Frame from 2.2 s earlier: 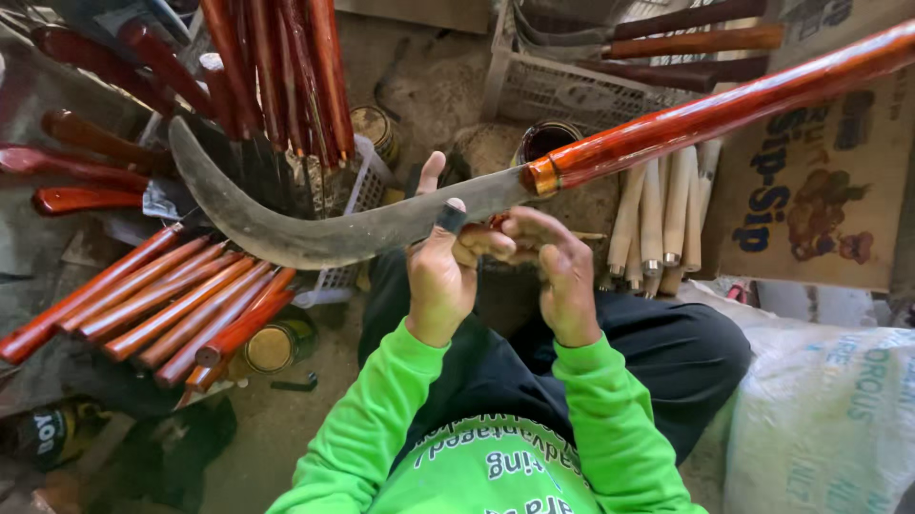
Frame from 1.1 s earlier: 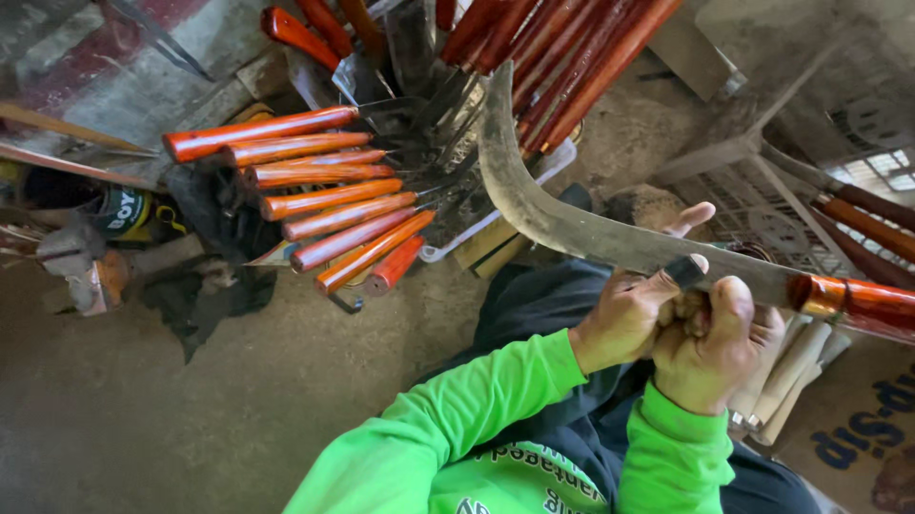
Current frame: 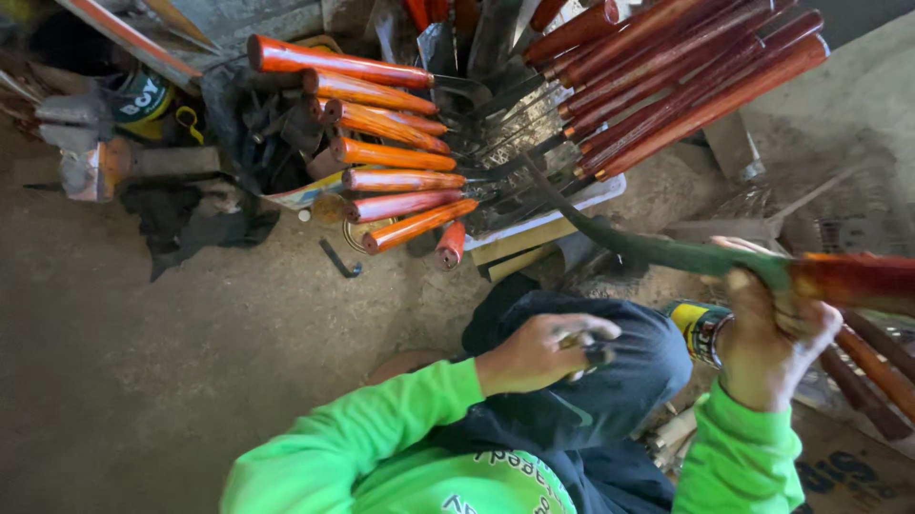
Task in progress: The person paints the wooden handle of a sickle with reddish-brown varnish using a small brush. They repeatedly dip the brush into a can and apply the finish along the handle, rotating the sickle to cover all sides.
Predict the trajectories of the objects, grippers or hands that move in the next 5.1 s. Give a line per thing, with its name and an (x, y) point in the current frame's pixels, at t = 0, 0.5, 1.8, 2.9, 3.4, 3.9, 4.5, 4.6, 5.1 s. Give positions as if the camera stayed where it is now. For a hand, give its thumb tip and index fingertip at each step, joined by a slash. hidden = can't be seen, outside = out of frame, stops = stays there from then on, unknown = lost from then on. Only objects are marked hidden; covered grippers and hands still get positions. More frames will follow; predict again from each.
sickle with long glossy red-orange handle: (801, 276) (672, 183) (474, 220) (477, 215) (482, 190) (471, 197) (455, 189) (454, 187) (440, 187)
left hand: (603, 360)/(615, 338) (573, 381)/(582, 357) (495, 355)/(516, 336) (516, 396)/(545, 353) (536, 395)/(549, 344) (532, 394)/(536, 349) (529, 391)/(531, 345) (528, 391)/(530, 344) (522, 386)/(522, 339)
right hand: (735, 272)/(733, 254) (649, 207)/(657, 198) (513, 220)/(501, 199) (515, 205)/(499, 188) (509, 187)/(506, 175) (501, 191)/(494, 179) (485, 192)/(483, 180) (482, 190)/(480, 178) (473, 192)/(474, 178)

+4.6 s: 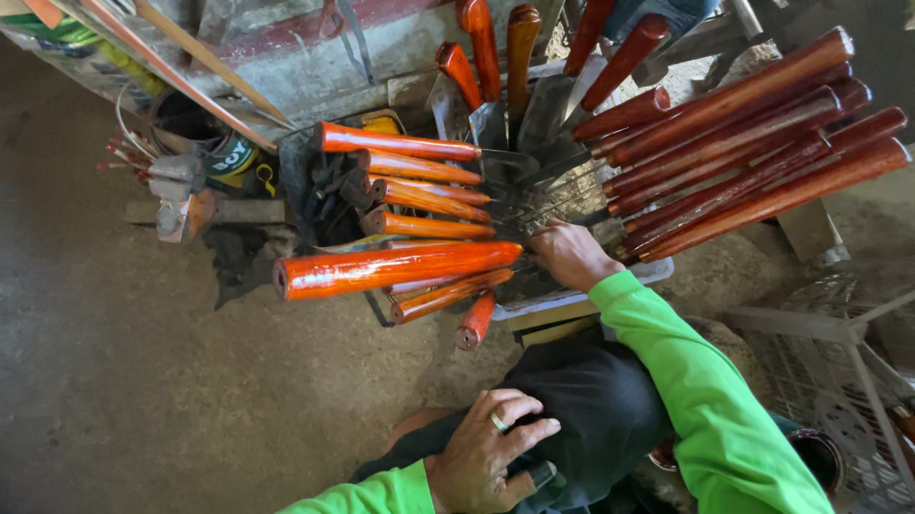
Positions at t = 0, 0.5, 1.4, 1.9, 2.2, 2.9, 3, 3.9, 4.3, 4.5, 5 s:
sickle with long glossy red-orange handle: (500, 254) (488, 253) (481, 259) (479, 258) (478, 256) (473, 239) stops
sickle with lighter orange wooden handle: (905, 425) (905, 425) (905, 425) (905, 425) (905, 425) (905, 425) (905, 425) (905, 425) (905, 425) (907, 428) (881, 415)
left hand: (547, 476)/(554, 426) (541, 469)/(546, 420) (583, 441)/(586, 394) (612, 445)/(631, 384) (607, 442)/(624, 380) (611, 440)/(627, 377) (616, 432)/(626, 374) outside outside outside outside
right hand: (527, 260)/(527, 248) (518, 260)/(521, 248) (515, 264)/(516, 254) (510, 260)/(509, 249) (511, 259)/(509, 247) (529, 260)/(513, 221) (540, 255)/(526, 217) (861, 495)/(847, 461) outside outside outside

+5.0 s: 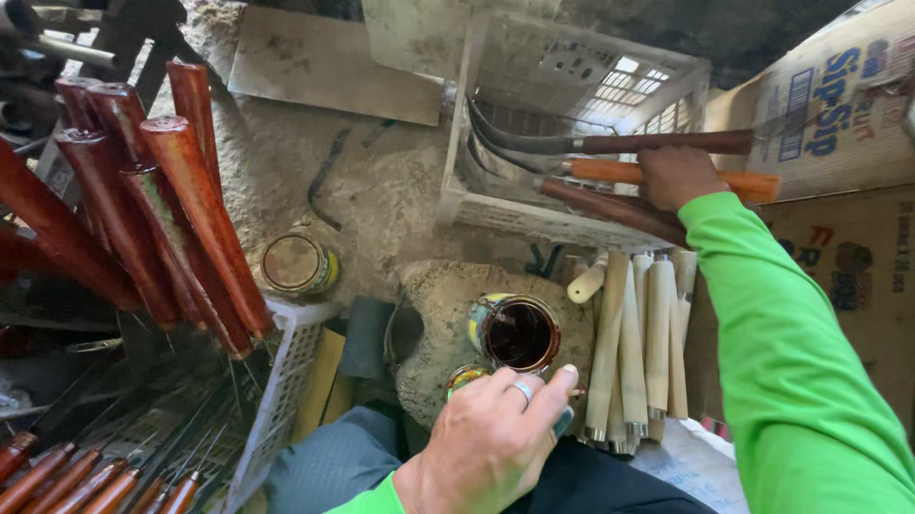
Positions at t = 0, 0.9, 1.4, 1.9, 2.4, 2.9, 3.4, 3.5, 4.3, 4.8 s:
sickle with lighter orange wooden handle: (569, 168) (574, 216) (509, 385) (436, 392) (533, 358) (538, 343) (554, 344) (556, 345) (566, 317) (566, 329)
left hand: (555, 421)/(567, 368) (498, 227)/(496, 191) (492, 343)/(495, 339) outside (524, 370)/(475, 393) (578, 334)/(574, 304) (596, 341)/(593, 325) (598, 337)/(595, 323) (607, 327)/(602, 317) (615, 331)/(602, 318)
right hand: (643, 174)/(647, 165) (617, 358)/(626, 333) (498, 441)/(509, 414) (504, 432)/(509, 416) (568, 392)/(563, 358) (552, 390)/(547, 348) (547, 388)/(538, 357) (551, 394)/(538, 356) (542, 399)/(541, 373) (568, 424)/(565, 400)

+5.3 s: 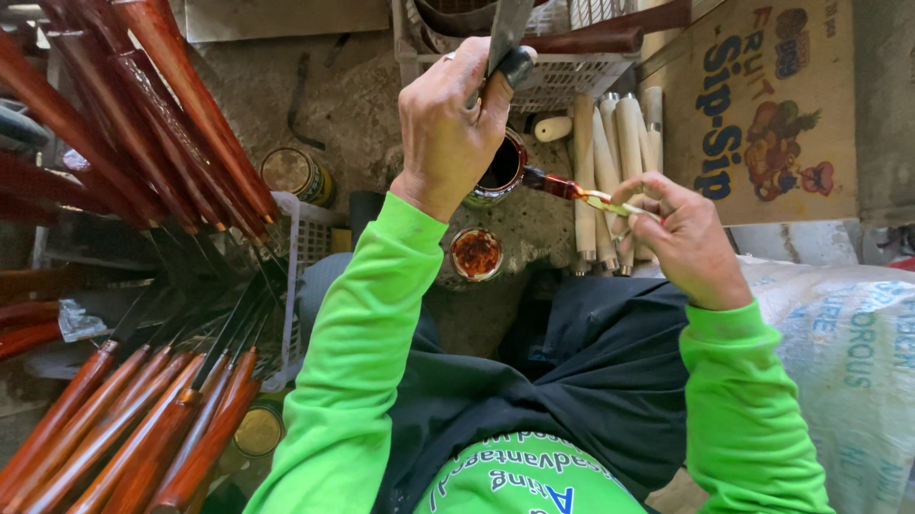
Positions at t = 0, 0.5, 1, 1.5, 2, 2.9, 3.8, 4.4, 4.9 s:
sickle with lighter orange wooden handle: (499, 86) (500, 92) (497, 82) (499, 102) (507, 114) (513, 108) (510, 113) stops
small paintbrush with red-tipped handle: (586, 196) (544, 160) (510, 148) (531, 154) (576, 118) (576, 123) (533, 150) (525, 154) (573, 104)
left hand: (516, 61)/(511, 49) (516, 73)/(514, 61) (518, 72)/(509, 63) (515, 66)/(506, 66) (519, 65)/(519, 51) (515, 54)/(519, 45) (511, 52)/(512, 42) (495, 38)/(500, 18) (496, 37)/(498, 6)
right hand: (629, 219)/(614, 198) (559, 165)/(553, 153) (499, 154)/(498, 145) (535, 153)/(533, 141) (607, 107)/(592, 108) (597, 111)/(581, 113) (541, 145)/(536, 139) (528, 148)/(523, 145) (586, 87)/(571, 87)

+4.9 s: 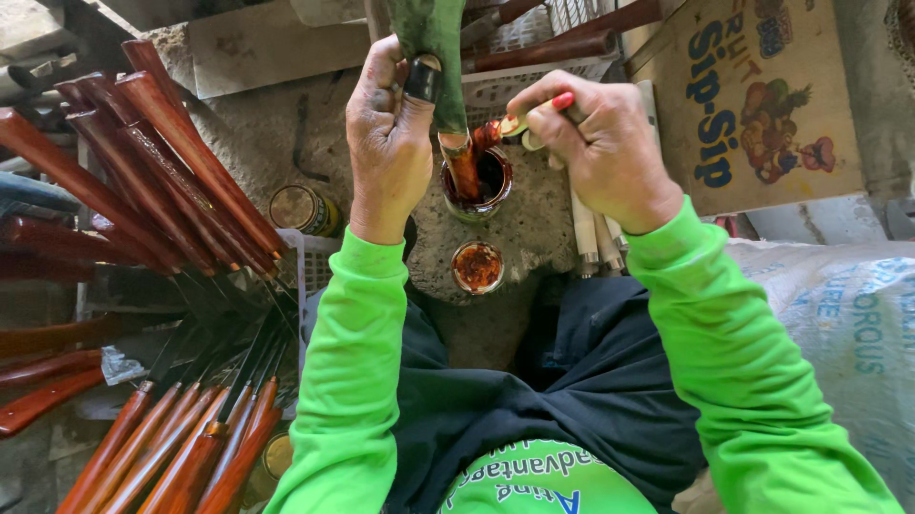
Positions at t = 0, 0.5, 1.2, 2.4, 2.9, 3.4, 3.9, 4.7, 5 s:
sickle with lighter orange wooden handle: (453, 138) (451, 140) (449, 138) (449, 105) (446, 94) (448, 99) (456, 97) stops
small paintbrush with red-tipped handle: (512, 126) (514, 120) (493, 176) (515, 151) (526, 156) (525, 164) (515, 165) (493, 187) (492, 177)
left hand: (431, 72)/(430, 43) (429, 74)/(425, 33) (428, 74)/(425, 46) (456, 91)/(422, 23) (460, 91)/(412, 1) (465, 92)/(431, 8) (484, 77)/(443, 19) (494, 83)/(455, 39) (496, 78)/(453, 30)
right hand: (526, 107)/(513, 108) (538, 101)/(520, 103) (490, 169)/(490, 164) (539, 141)/(524, 134) (551, 145)/(532, 133) (555, 153)/(537, 143) (539, 164)/(523, 153) (490, 179)/(484, 177) (507, 169)/(495, 165)

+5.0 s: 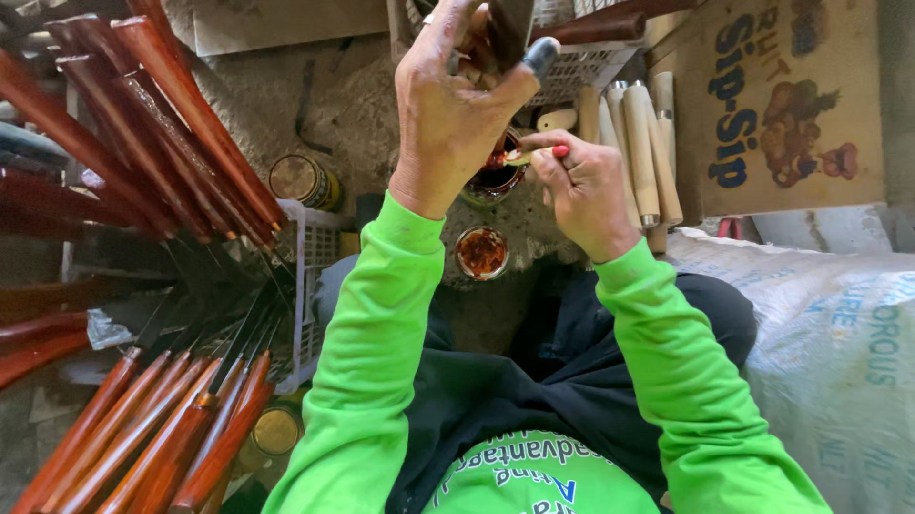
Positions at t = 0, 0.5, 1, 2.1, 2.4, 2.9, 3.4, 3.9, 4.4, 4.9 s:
sickle with lighter orange wooden handle: (503, 64) (498, 99) stops
small paintbrush with red-tipped handle: (518, 157) (517, 171) (511, 174) (557, 122) (540, 126) (513, 160) (519, 159) (541, 133) (555, 119) (544, 128)
left hand: (542, 49)/outside (531, 44)/outside (503, 51)/outside (517, 41)/outside (514, 51)/outside (519, 51)/outside (509, 35)/(503, 12) (505, 41)/(513, 27) (515, 40)/(513, 30) (520, 40)/(504, 41)
right hand: (535, 151)/(521, 145) (522, 175)/(519, 161) (512, 172)/(511, 161) (583, 128)/(578, 111) (566, 127)/(558, 112) (516, 159)/(514, 147) (529, 158)/(525, 144) (563, 133)/(552, 116) (583, 117)/(572, 102) (572, 125)/(558, 114)

